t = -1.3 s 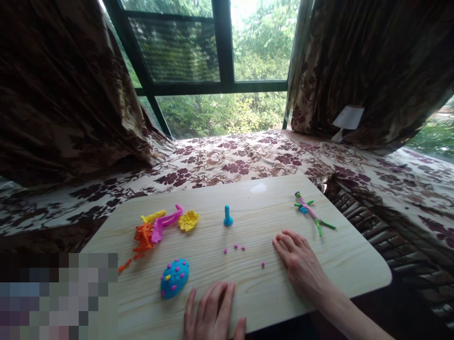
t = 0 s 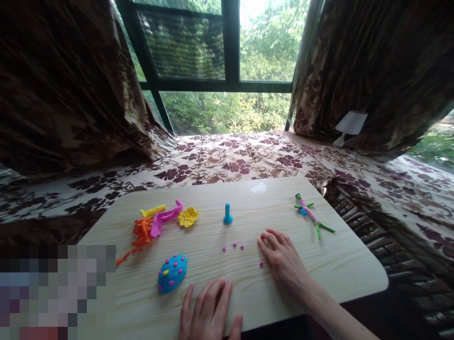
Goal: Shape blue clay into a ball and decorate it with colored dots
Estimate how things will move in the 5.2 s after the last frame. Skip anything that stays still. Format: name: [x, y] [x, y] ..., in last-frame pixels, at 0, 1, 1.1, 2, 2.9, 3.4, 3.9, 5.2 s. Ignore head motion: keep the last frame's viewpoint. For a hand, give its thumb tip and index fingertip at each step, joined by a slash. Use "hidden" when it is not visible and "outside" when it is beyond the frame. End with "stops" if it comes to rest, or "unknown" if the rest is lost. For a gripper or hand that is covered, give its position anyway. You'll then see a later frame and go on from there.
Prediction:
small pink clay dot: [242, 247] [242, 247] [242, 247] hidden hidden hidden [231, 264] [229, 267]
right hand: [269, 258]/[258, 242] [282, 255]/[267, 241] [273, 256]/[261, 242] [248, 271]/[239, 257] [242, 269]/[232, 258] [236, 282]/[228, 269] [241, 277]/[229, 263] [240, 266]/[231, 252]

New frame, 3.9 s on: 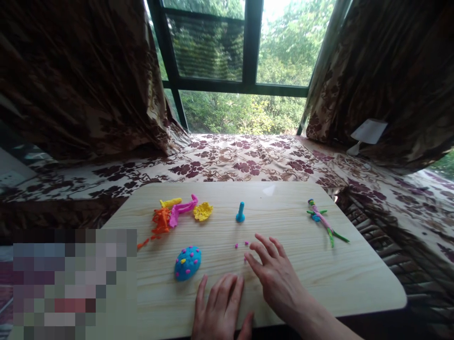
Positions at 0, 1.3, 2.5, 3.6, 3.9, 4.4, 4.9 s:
right hand: [256, 272]/[244, 257] [254, 262]/[245, 248] [260, 267]/[252, 247] [246, 255]/[236, 246] [243, 260]/[234, 249] [242, 264]/[231, 252] [239, 260]/[230, 249]

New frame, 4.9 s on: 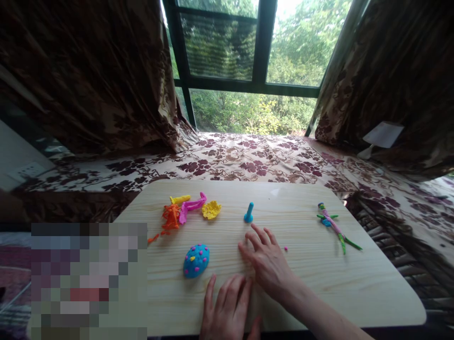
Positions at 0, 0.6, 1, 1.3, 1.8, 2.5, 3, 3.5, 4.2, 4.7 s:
blue clay ball with colored dots: [196, 261] [196, 261] [196, 261] [196, 261] [196, 261] [197, 262] [219, 285] [200, 296] [207, 280] [212, 284]
small pink clay dot: hidden hidden hidden hidden hidden [243, 250] [243, 250] [241, 249] [213, 299] hidden
left hand: [250, 313]/[253, 283] [254, 310]/[253, 283] [254, 310]/[253, 283] [255, 310]/[253, 283] [251, 311]/[253, 285] [198, 270]/[191, 254] [197, 292]/[206, 267] [183, 295]/[195, 285] [202, 288]/[202, 272] [205, 290]/[211, 278]
right hand: [249, 261]/[239, 249] [251, 262]/[240, 250] [250, 260]/[241, 250] [251, 264]/[239, 252] [258, 259]/[244, 250] [232, 287]/[223, 258] [239, 278]/[233, 259] [247, 246]/[244, 251] [221, 300]/[216, 305] [219, 307]/[214, 314]

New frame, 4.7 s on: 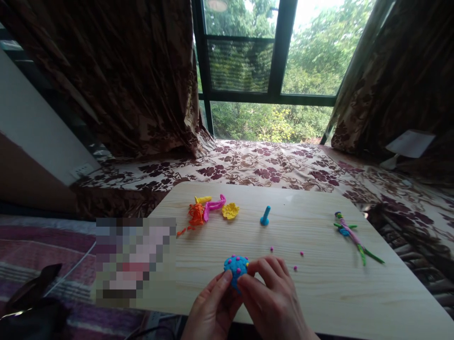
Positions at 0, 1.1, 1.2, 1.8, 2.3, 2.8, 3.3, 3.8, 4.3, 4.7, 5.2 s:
blue clay ball with colored dots: [236, 272] [237, 278] [236, 278] [237, 278] [240, 280] [239, 282] [240, 280] [240, 283] [248, 277] [245, 274] [245, 279]
small pink clay dot: [272, 250] [272, 250] [272, 250] [267, 248] [241, 263] [242, 263] hidden hidden hidden hidden hidden
right hand: [246, 287]/[242, 292] [286, 249]/[279, 246] [283, 249]/[277, 249] [268, 248]/[266, 251] [245, 276]/[244, 286] [260, 281]/[242, 278] [266, 278]/[248, 273] [274, 277]/[259, 269] [270, 277]/[262, 259] [269, 278]/[268, 266] [270, 284]/[268, 280]

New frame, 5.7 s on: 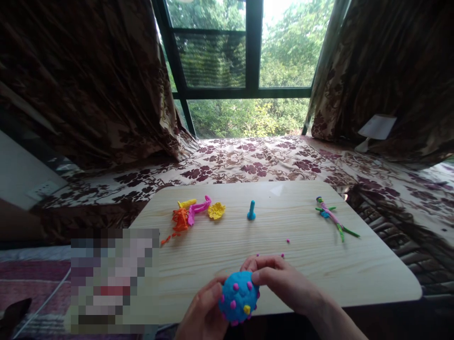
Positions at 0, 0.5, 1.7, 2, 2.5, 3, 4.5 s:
blue clay ball with colored dots: [238, 297] [230, 273] [233, 273] [230, 272] [228, 279] [232, 275] [233, 276]
small pink clay dot: [258, 255] [258, 255] hidden hidden [256, 256] [237, 261] hidden
small pink clay dot: [282, 255] [282, 254] [237, 261] [235, 258] hidden hidden hidden
left hand: [222, 280]/[238, 277] [223, 271]/[228, 266] [232, 278]/[234, 272] [227, 275]/[229, 270] [224, 270]/[228, 263] [223, 273]/[227, 267] [225, 275]/[216, 257]
right hand: [252, 277]/[247, 283] [286, 253]/[284, 259] [255, 274]/[239, 268] [264, 266]/[249, 259] [261, 257]/[257, 261] [243, 265]/[238, 267] [258, 262]/[247, 247]

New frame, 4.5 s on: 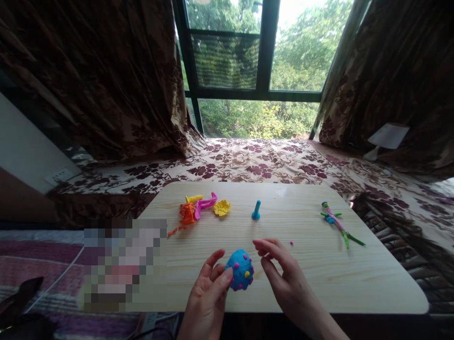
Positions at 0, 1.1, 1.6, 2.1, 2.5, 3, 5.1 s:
blue clay ball with colored dots: [240, 270] [239, 266] [236, 267] [234, 269] [237, 268] [243, 277] [250, 246]
left hand: [233, 268]/[223, 251] [232, 266]/[232, 259] [231, 267]/[234, 260] [237, 269]/[234, 257] [232, 267]/[232, 258] [227, 271]/[236, 264] [240, 245]/[244, 239]
right hand: [265, 258]/[255, 243] [291, 242]/[288, 246] [247, 269]/[243, 275] [257, 276]/[239, 282] [264, 264]/[253, 254] [261, 265]/[253, 252] [267, 244]/[257, 229]

